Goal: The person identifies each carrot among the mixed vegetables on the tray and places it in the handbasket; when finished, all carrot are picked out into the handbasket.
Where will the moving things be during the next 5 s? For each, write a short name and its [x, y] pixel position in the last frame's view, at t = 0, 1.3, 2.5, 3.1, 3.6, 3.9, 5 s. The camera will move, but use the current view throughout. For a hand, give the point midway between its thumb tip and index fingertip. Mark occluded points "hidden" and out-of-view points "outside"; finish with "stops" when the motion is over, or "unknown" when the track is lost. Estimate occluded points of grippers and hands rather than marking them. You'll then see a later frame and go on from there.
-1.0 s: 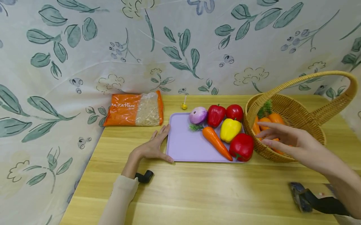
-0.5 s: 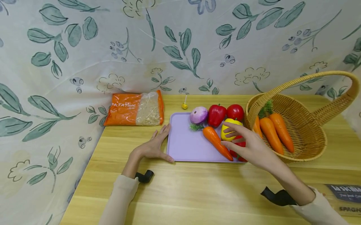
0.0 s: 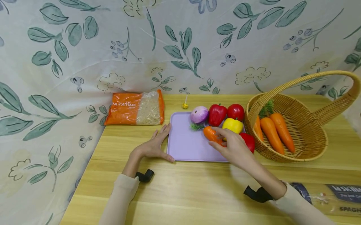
orange carrot with green top: [216, 140] [213, 140] [206, 143] [206, 142] [213, 140] [220, 139] [303, 147]
right hand: [213, 136] [213, 140] [206, 142] [205, 139] [213, 135] [220, 134] [308, 139]

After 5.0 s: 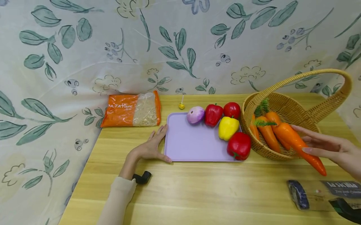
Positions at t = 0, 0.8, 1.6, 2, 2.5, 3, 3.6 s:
orange carrot with green top: [298, 145] [300, 125] [290, 125] [289, 126] [286, 125] [286, 126] hidden
right hand: [302, 137] [306, 114] [295, 117] [294, 117] [290, 116] [288, 119] unknown

